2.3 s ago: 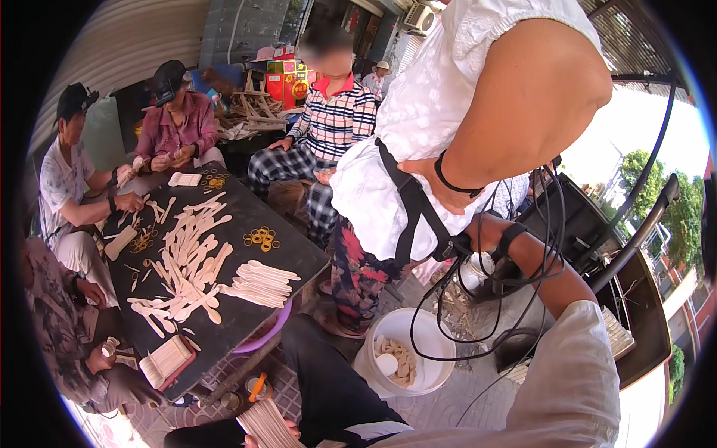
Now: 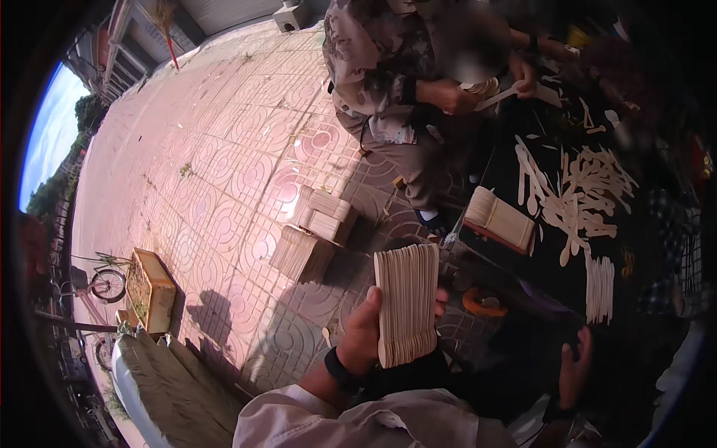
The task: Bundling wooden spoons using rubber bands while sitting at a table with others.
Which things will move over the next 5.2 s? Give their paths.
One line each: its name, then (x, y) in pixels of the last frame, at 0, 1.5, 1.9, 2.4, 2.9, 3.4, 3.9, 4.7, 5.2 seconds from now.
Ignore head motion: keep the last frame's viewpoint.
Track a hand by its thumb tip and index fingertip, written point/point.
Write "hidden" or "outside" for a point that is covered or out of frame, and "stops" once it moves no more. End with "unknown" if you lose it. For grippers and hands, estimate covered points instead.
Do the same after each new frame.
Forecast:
banded block of wooden spoons: (407, 304) (297, 255) (300, 258) (299, 249) (299, 249) hidden hidden hidden hidden
stacked bunch of wooden spoons: (599, 289) (599, 289) (599, 289) (599, 289) (599, 289) (588, 279) (588, 268) (588, 296) (504, 363)
left hand: (374, 290)/(434, 278) (292, 252)/(281, 246) (298, 255)/(283, 243) (271, 237)/(278, 239) (401, 255)/(398, 237) (401, 255)/(402, 242) (401, 255)/(400, 244) (407, 249)/(405, 240) (517, 343)/(527, 315)
right hand: (566, 347)/(584, 327) (588, 337)/(598, 330) (586, 341)/(595, 331) (579, 341)/(593, 331) (564, 339)/(581, 332) (587, 288)/(605, 294) (581, 289)/(591, 284) (578, 302)/(579, 295) (480, 372)/(477, 360)

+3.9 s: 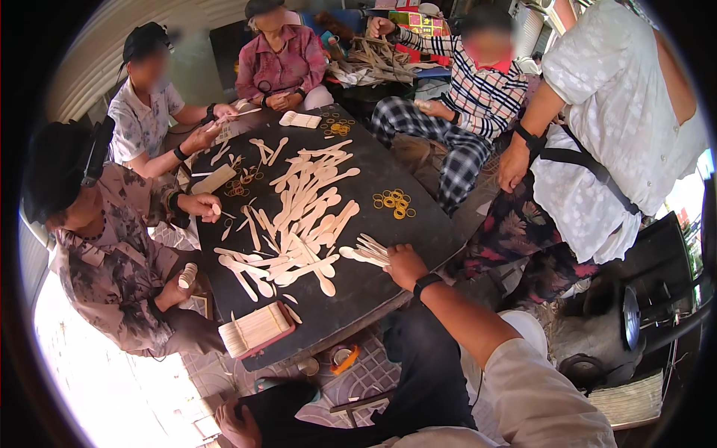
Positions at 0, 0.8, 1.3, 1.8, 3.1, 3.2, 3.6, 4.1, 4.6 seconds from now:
stacked bunch of wooden spoons: (374, 253) (393, 276) (366, 421) (376, 440) (366, 412) (367, 414) (370, 418) (367, 408) (366, 412)
left hand: (249, 410)/(240, 405) (247, 403)/(240, 398) (350, 405)/(330, 385) (361, 418)/(366, 405) (372, 416)/(351, 389) (370, 417)/(348, 389) (373, 423)/(363, 398) (360, 411)/(351, 395) (361, 416)/(351, 399)
right hand: (391, 268)/(394, 254) (392, 288)/(389, 279) (370, 432)/(359, 426) outside (366, 424)/(355, 405) (370, 427)/(356, 410) (377, 433)/(367, 431) (379, 411)/(358, 409) (368, 425)/(355, 411)

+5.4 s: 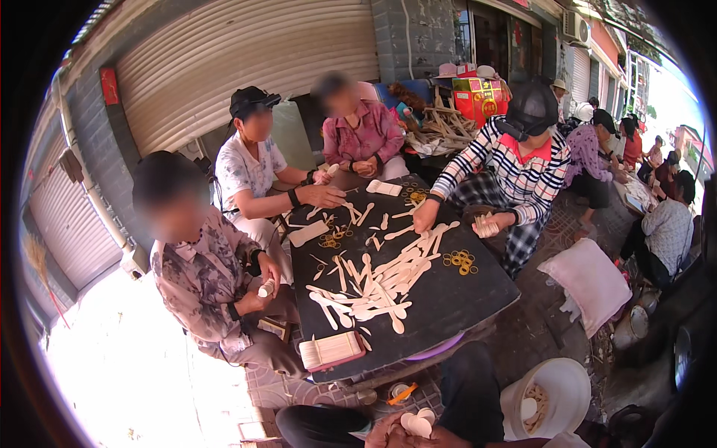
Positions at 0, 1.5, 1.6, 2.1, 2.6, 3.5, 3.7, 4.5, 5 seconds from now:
stacked bunch of wooden spoons: (417, 427) (406, 429) (405, 428) (400, 429) (413, 432) (412, 426) (413, 418) (415, 439) (421, 439)
left hand: (403, 429)/(404, 415) (416, 429)/(405, 412) (415, 428)/(405, 411) (410, 428)/(407, 415) (419, 429)/(422, 422) (411, 420)/(415, 396) (405, 417)/(400, 385) (422, 433)/(421, 414) (418, 437)/(422, 419)
right hand: (415, 436)/(404, 428) (409, 442)/(408, 438) (408, 443)/(410, 437) (413, 443)/(406, 440) outside/(409, 445) (402, 434)/(398, 435) (405, 423)/(396, 424) (410, 446)/(405, 442) outside

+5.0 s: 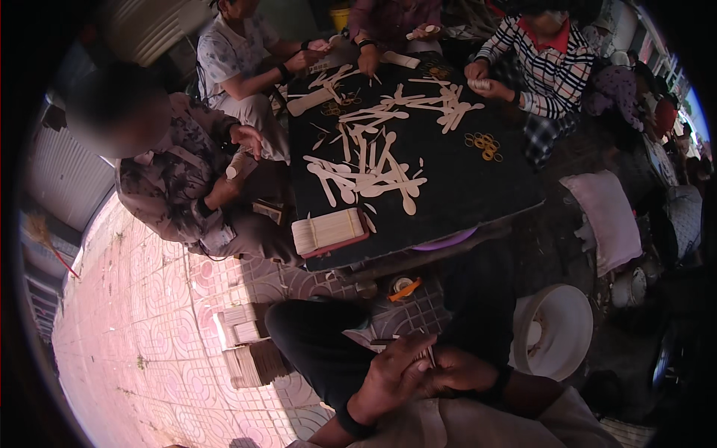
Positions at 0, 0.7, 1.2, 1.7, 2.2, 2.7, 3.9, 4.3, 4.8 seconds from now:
stacked bunch of wooden spoons: (429, 361) (407, 347) (404, 346) (384, 352) (374, 355) (370, 365) (410, 335) (410, 336) (400, 351)
left hand: (427, 360)/(434, 336) (426, 351)/(425, 328) (417, 342)/(414, 327) (380, 331)/(372, 309) (371, 337)/(360, 316) (358, 353)/(349, 332) (425, 336)/(421, 322) (421, 336)/(418, 335) (414, 350)/(412, 341)
right hand: (418, 373)/(418, 380) (408, 362)/(406, 369) (406, 373)/(399, 379) (390, 379)/(387, 380) (384, 387)/(391, 386) (387, 395)/(392, 384) (411, 367)/(412, 369) (414, 358)/(414, 362) (404, 361)/(401, 364)

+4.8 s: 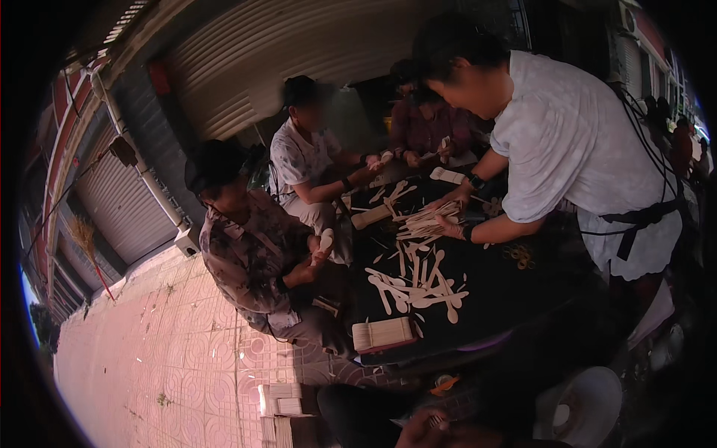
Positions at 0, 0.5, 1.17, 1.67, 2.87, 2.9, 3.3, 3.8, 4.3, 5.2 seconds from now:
stacked bunch of wooden spoons: (437, 423) (439, 434) (454, 384) (463, 373) (534, 306) (535, 300) (538, 236) (532, 220) (575, 330) hidden
left hand: (449, 422)/(448, 416) (432, 424)/(442, 407) (452, 411)/(458, 413) (462, 403)/(466, 405) (258, 270)/(264, 268) (315, 284)/(313, 281) (373, 436)/(373, 435) (225, 439)/(228, 439) (201, 435)/(202, 436) outside
right hand: (440, 432)/(437, 435) (427, 442)/outside (445, 382)/(436, 388) (457, 369)/(444, 377) (530, 309)/(524, 312) (530, 303)/(524, 307) (535, 241)/(525, 244) (532, 218)/(520, 215) (569, 332)/(566, 336) unknown

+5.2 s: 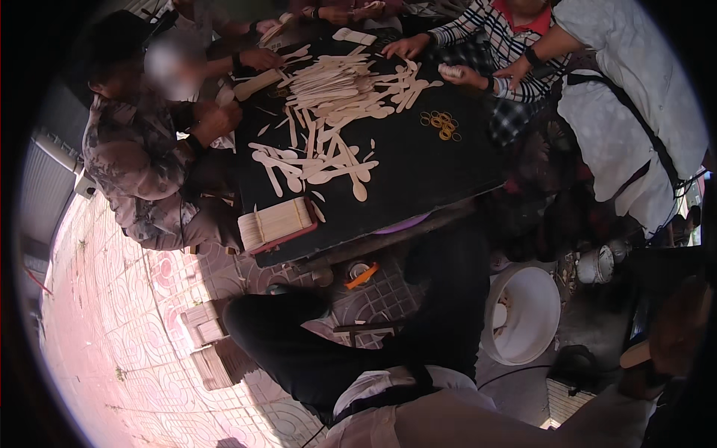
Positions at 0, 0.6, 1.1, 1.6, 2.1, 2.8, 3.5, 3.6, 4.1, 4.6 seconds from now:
stacked bunch of wooden spoons: (655, 347) (411, 91) (424, 127) (422, 146) (435, 144) (413, 144) (430, 138) (437, 140) (446, 144) (408, 164)
small handful of wooden spoons: hidden hidden hidden (336, 120) (341, 137) (372, 122) (393, 171) (396, 185) (366, 154) (374, 168)
left hand: outside (310, 357)/(309, 353) (341, 150)/(340, 139) (352, 145)/(342, 122) (352, 151)/(350, 151) (368, 139)/(370, 142) (389, 183)/(390, 187) (395, 199)/(395, 205) (373, 166)/(378, 171) (386, 184)/(391, 185)

